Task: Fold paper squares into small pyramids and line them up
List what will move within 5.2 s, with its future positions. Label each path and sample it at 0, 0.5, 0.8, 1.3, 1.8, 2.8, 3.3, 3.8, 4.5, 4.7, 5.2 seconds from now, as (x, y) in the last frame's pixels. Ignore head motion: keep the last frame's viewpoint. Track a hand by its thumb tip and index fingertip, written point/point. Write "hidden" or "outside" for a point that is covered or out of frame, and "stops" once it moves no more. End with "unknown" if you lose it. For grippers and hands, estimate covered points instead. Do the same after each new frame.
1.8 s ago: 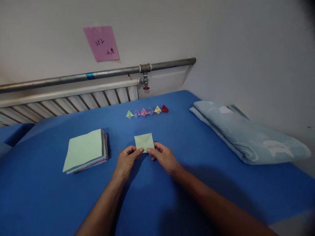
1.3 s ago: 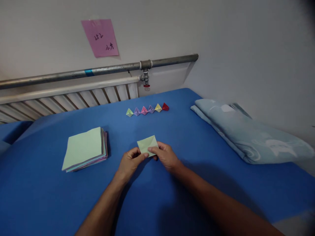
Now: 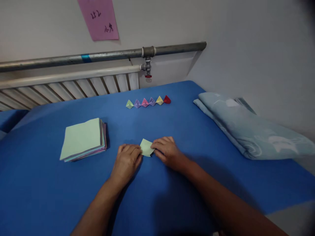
left hand: (141, 153)/(144, 152) (138, 149)/(139, 151) (138, 148)/(138, 151) (139, 148)/(138, 152) (139, 148)/(138, 152) (142, 149)/(147, 147) (141, 152)/(148, 148) (142, 155)/(148, 148) (140, 164)/(145, 152) (141, 159)/(145, 149) (143, 155)/(147, 153)
right hand: (154, 150)/(150, 149) (153, 144)/(153, 146) (152, 143)/(154, 146) (154, 143)/(154, 146) (153, 143)/(155, 146) (153, 143)/(155, 146) (153, 144)/(151, 144) (148, 153)/(141, 145) (144, 160)/(141, 144) (145, 161)/(141, 145) (157, 154)/(154, 141)

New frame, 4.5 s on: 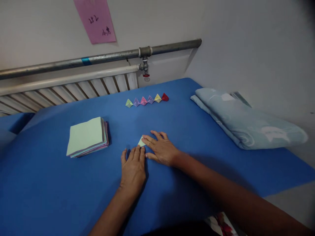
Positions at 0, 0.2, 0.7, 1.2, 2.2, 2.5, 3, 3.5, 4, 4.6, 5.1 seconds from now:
folded light green paper: (142, 142) (141, 142) (147, 140) (148, 140) (148, 138) (146, 138) (140, 134) stops
left hand: (140, 157)/(144, 147) (141, 154)/(144, 144) (142, 149)/(146, 148) (145, 142)/(145, 140) (144, 139)/(145, 139) (142, 141)/(143, 140) (140, 137)/(144, 137) (142, 138)/(144, 143) (136, 139)/(134, 145) (136, 139)/(135, 146) (139, 141)/(137, 147)
right hand: (144, 155)/(141, 140) (144, 155)/(141, 141) (156, 148)/(152, 137) (156, 124)/(153, 125) (150, 140)/(148, 138) (149, 137)/(145, 137) (149, 134)/(146, 126) (147, 136)/(146, 134) (144, 139)/(146, 142) (145, 141)/(146, 142) (149, 139)/(149, 140)

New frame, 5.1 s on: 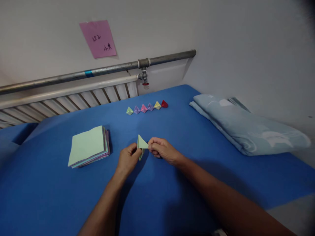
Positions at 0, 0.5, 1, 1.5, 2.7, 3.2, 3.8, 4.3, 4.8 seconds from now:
folded light green paper: (142, 144) (138, 142) (142, 144) (144, 145) (143, 145) (144, 145) (144, 145) (147, 146) (146, 151)
left hand: (140, 149)/(138, 155) (138, 146)/(135, 154) (140, 148)/(137, 155) (144, 149)/(143, 155) (148, 147)/(147, 147) (146, 145)/(145, 147) (144, 143)/(143, 147) (145, 143)/(146, 148) (144, 145)/(146, 150)
right hand: (150, 147)/(150, 148) (154, 139)/(157, 141) (145, 149)/(146, 141) (149, 146)/(148, 145) (149, 145)/(147, 144) (149, 145)/(148, 144) (148, 144)/(148, 141) (145, 142)/(148, 146) (145, 145)/(148, 147)

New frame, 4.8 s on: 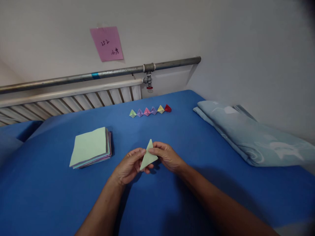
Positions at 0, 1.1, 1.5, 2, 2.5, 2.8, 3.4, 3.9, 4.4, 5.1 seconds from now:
folded light green paper: (149, 156) (149, 156) (145, 149) (146, 147) (145, 148) (145, 147) (147, 147) (145, 148) (144, 150) (147, 150)
left hand: (147, 149)/(149, 154) (148, 154)/(148, 154) (147, 151)/(147, 151) (147, 152)/(147, 156) (144, 152)/(143, 156) (146, 153)/(145, 157) (146, 152)/(146, 157) (146, 149)/(145, 152) (144, 151)/(143, 157) (142, 150)/(141, 147)

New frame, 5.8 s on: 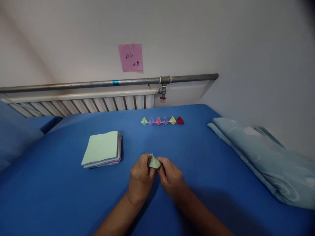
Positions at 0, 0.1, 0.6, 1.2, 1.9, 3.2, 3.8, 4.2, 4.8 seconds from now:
left hand: (152, 160)/(152, 157) (152, 160)/(152, 156) (149, 161)/(153, 155) (149, 161)/(153, 153) (153, 160)/(153, 156) (157, 156)/(156, 153) (157, 159)/(160, 162) (157, 160)/(159, 164) (157, 160)/(157, 167)
right hand: (160, 164)/(154, 161) (161, 164)/(154, 161) (160, 165)/(153, 162) (159, 163)/(154, 155) (161, 160)/(155, 155) (159, 156)/(159, 155) (160, 159)/(161, 161) (161, 160)/(160, 162) (160, 162)/(160, 165)

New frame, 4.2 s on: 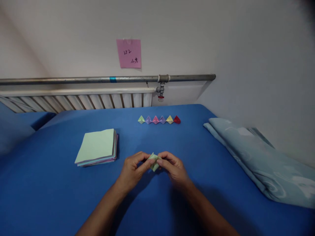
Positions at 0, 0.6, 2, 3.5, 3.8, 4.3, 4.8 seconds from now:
folded light green paper: (154, 162) (154, 165) (154, 169) (146, 163) (148, 161) (144, 157) (145, 158)
left hand: (154, 159)/(156, 162) (153, 158)/(153, 165) (150, 156)/(150, 163) (147, 152)/(142, 162) (153, 156)/(150, 162) (148, 151)/(146, 157) (149, 153)/(148, 158)
right hand: (157, 159)/(156, 161) (157, 160)/(156, 164) (157, 160)/(157, 165) (148, 166)/(150, 171) (148, 164)/(150, 169) (150, 163)/(152, 168) (149, 164)/(153, 167)

